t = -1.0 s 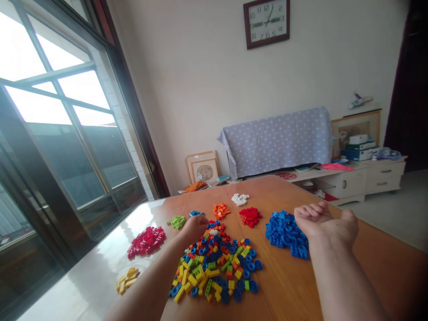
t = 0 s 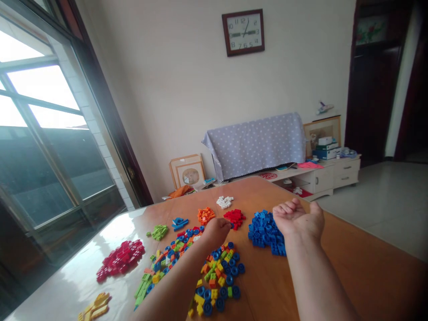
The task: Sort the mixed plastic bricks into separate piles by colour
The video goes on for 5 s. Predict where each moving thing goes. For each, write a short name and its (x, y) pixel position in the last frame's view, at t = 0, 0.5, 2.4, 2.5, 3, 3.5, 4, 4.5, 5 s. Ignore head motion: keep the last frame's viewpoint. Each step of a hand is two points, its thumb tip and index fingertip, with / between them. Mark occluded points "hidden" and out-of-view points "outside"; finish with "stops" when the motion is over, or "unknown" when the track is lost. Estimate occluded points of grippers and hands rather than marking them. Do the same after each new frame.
red plastic brick: hidden hidden hidden hidden (198, 229) (212, 225) (227, 217) hidden hidden
left hand: (231, 227)/(229, 234) (252, 228)/(251, 235) unknown
right hand: (313, 202)/(300, 204) (311, 200)/(299, 203) (274, 195)/(269, 203) (275, 195)/(269, 203) (271, 195)/(267, 202) (269, 195)/(265, 202) (270, 195)/(266, 202) (269, 195)/(267, 202) (251, 200)/(252, 206)

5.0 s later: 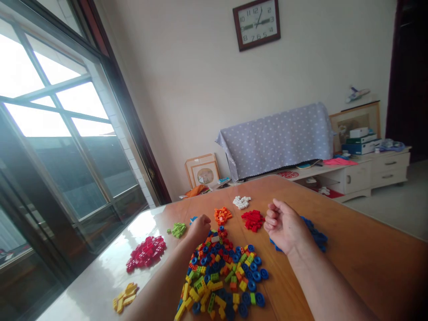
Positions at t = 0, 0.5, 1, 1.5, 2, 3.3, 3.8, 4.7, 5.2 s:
blue plastic brick: hidden hidden hidden (211, 234) (251, 240) (293, 266) hidden hidden hidden
left hand: (207, 226)/(211, 224) (219, 231)/(222, 228) (208, 234)/(213, 224) (209, 237)/(210, 233) (252, 246)/(254, 239) (294, 274)/(299, 266) (293, 270)/(296, 268) (213, 261)/(217, 257) (177, 257)/(183, 251)
right hand: (273, 201)/(274, 208) (271, 201)/(272, 209) (272, 202)/(272, 209) (272, 202)/(272, 209) (309, 199)/(307, 205) (308, 198)/(307, 205) (307, 198)/(306, 205) (267, 204)/(265, 210) (219, 250)/(217, 242)

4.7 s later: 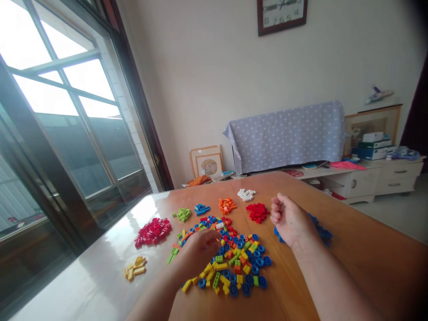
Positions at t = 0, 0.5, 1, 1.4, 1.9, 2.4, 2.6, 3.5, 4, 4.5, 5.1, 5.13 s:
left hand: (221, 243)/(223, 240) (185, 237)/(190, 233) (206, 261)/(212, 246) (198, 261)/(204, 260) (202, 260)/(211, 251) (199, 255)/(202, 252) (199, 252)/(206, 244) (206, 252)/(214, 242) (209, 258)/(217, 247) (211, 259)/(219, 248) (211, 256)/(215, 248) (211, 256)/(215, 248)
right hand: (277, 195)/(275, 201) (226, 234)/(223, 227) (225, 260)/(218, 251) (226, 257)/(222, 255) (221, 254)/(219, 256) (234, 241)/(230, 243) (226, 248)/(222, 247) (224, 247)/(220, 247) (232, 245)/(226, 243) (231, 247)/(233, 250) (223, 242)/(227, 244) (223, 242)/(227, 244)

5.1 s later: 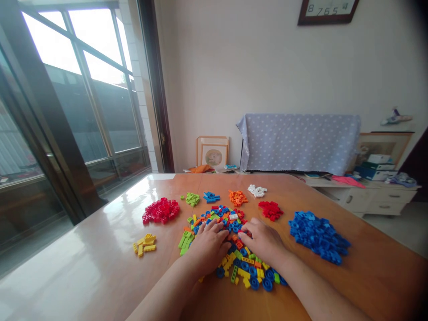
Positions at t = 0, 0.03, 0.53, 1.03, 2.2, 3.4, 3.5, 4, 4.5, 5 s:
red plastic brick: hidden hidden (250, 218) (261, 211) (268, 213) hidden hidden hidden hidden hidden
left hand: (232, 244)/(233, 237) (232, 244)/(233, 237) (226, 238)/(229, 233) (222, 240)/(223, 236) (220, 239)/(221, 234) (218, 240)/(225, 232) (217, 240)/(225, 234) (217, 239)/(224, 235) (219, 238)/(225, 233) (217, 236)/(220, 232)
right hand: (242, 233)/(244, 235) (242, 233)/(244, 235) (253, 217)/(251, 225) (263, 211)/(261, 212) (269, 214)/(265, 212) (252, 231)/(247, 228) (255, 229)/(251, 228) (251, 236)/(252, 237) (250, 232)/(250, 231) (242, 203)/(244, 205)

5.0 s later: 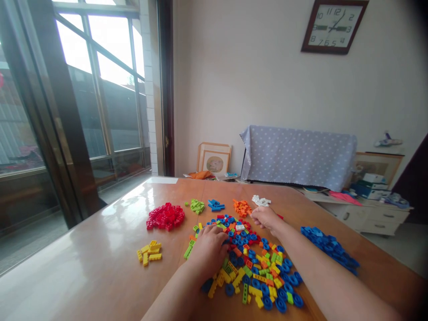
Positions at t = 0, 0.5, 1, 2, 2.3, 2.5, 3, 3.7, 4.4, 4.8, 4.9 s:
left hand: (228, 247)/(231, 243) (227, 247)/(229, 243) (230, 247)/(230, 245) (237, 254)/(231, 235) (229, 249)/(232, 237) (227, 250)/(235, 233) (211, 234)/(218, 226) (219, 246)/(228, 239) (222, 242)/(225, 242) stops

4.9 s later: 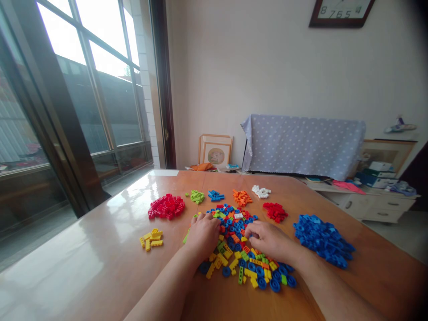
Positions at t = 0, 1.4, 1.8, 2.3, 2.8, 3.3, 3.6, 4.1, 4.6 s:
left hand: (220, 226)/(220, 230) (217, 225)/(221, 226) (226, 233)/(231, 235) (232, 235)/(237, 236) (232, 235)/(235, 238) (239, 237)/(242, 237) (240, 240)/(240, 242) (216, 224)/(217, 223) (160, 227)/(162, 222)
right hand: (254, 240)/(249, 241) (269, 240)/(267, 240) (254, 243)/(256, 245) (257, 237)/(258, 240) (256, 242)/(256, 243) (246, 239)/(247, 241) (238, 239)/(239, 242) (243, 237)/(239, 236) (248, 234)/(245, 235)

